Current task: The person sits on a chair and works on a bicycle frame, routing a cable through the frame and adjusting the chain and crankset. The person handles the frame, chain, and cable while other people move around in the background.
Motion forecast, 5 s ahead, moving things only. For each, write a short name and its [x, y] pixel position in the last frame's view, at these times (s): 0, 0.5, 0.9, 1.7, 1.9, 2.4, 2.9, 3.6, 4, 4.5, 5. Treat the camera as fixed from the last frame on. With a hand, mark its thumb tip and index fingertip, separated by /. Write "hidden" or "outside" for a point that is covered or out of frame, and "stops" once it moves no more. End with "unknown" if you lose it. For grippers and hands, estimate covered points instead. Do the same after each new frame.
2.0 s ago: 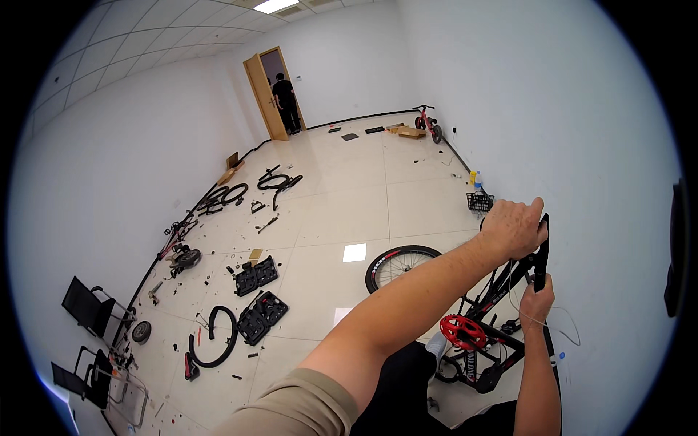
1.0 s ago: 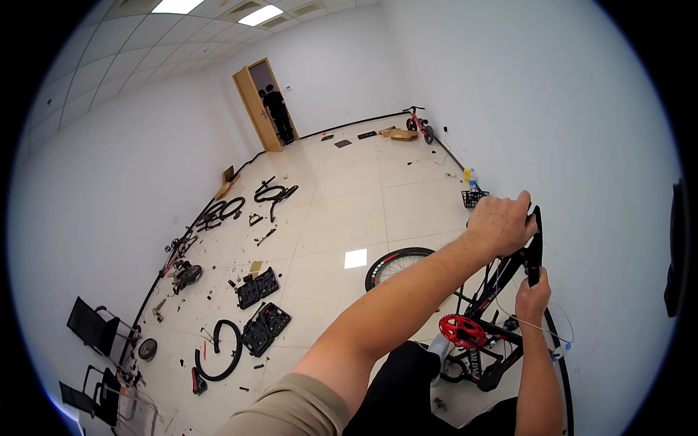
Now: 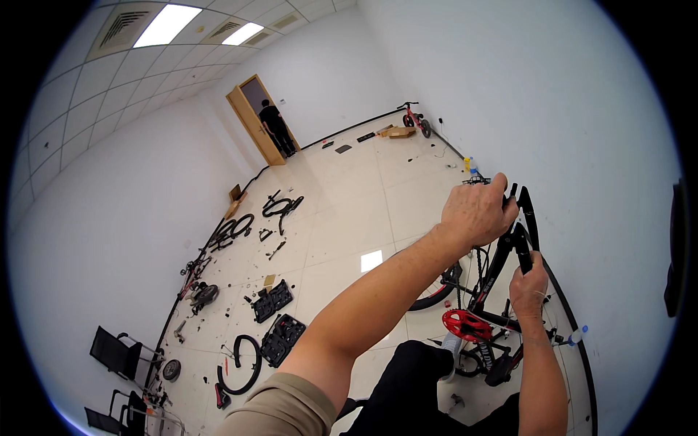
black bicycle frame with red chainring: [483, 296] [482, 296] [485, 292] [488, 291] [493, 291] stops
left hand: [510, 203]/[496, 191] [513, 203]/[496, 191] [463, 211]/[440, 178] [422, 347]/[418, 334] [431, 352]/[429, 338] [437, 362]/[437, 355] [439, 362]/[438, 353] [406, 326]/[424, 325] [363, 319]/[388, 309] [398, 324]/[402, 320] [388, 320]/[399, 322]
right hand: [522, 268]/[525, 256] [522, 266]/[526, 256] [529, 266]/[531, 255] [535, 264]/[533, 259] [545, 261]/[542, 256] [542, 259]/[542, 255] [540, 261]/[539, 256] [543, 258]/[541, 254] stops

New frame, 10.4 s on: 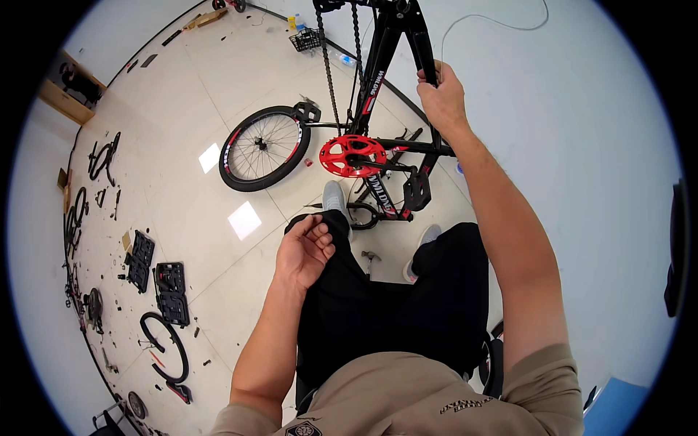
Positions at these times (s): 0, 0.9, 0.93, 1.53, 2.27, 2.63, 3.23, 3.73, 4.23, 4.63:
black bicycle frame with red chainring: [364, 118] [379, 133] [378, 133] [376, 135] [366, 131] stops
left hand: [311, 219]/[320, 221] [328, 213]/[336, 215] [328, 213]/[335, 215] [327, 209]/[335, 211] [322, 215]/[330, 218] stops
right hand: [426, 84]/[426, 70] [437, 106]/[436, 98] [436, 107]/[435, 102] [431, 110]/[430, 113] [419, 68]/[418, 66] [423, 68]/[419, 64] [429, 64]/[418, 70] [429, 68]/[421, 70] [431, 70]/[423, 71] [435, 67]/[426, 72]

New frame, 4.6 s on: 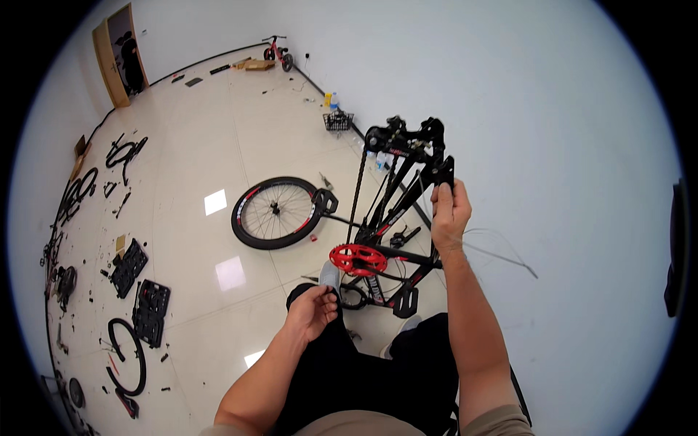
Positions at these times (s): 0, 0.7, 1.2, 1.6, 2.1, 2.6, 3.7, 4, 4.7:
right hand: [444, 186]/[437, 187] [446, 183]/[439, 185] [448, 183]/[441, 186] [449, 185]/[441, 193] [449, 193]/[438, 203] stops

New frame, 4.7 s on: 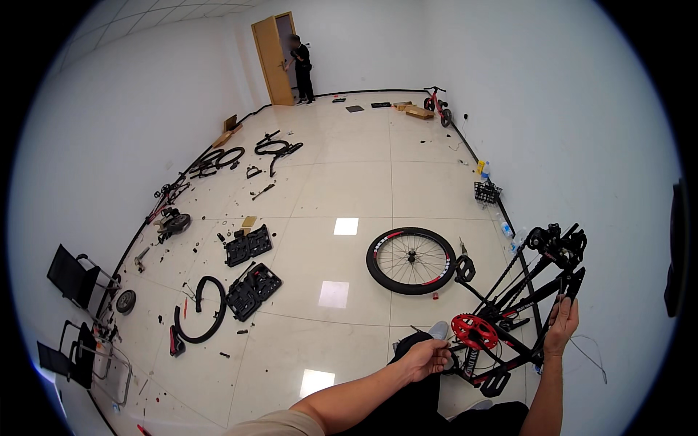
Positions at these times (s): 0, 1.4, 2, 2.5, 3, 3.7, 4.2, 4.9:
right hand: [568, 299]/[558, 300] [568, 299]/[558, 300] [568, 298]/[559, 299] [567, 299]/[558, 300] [567, 298]/[558, 299] [564, 296]/[558, 297] [563, 277]/[561, 278] [567, 282]/[565, 282]

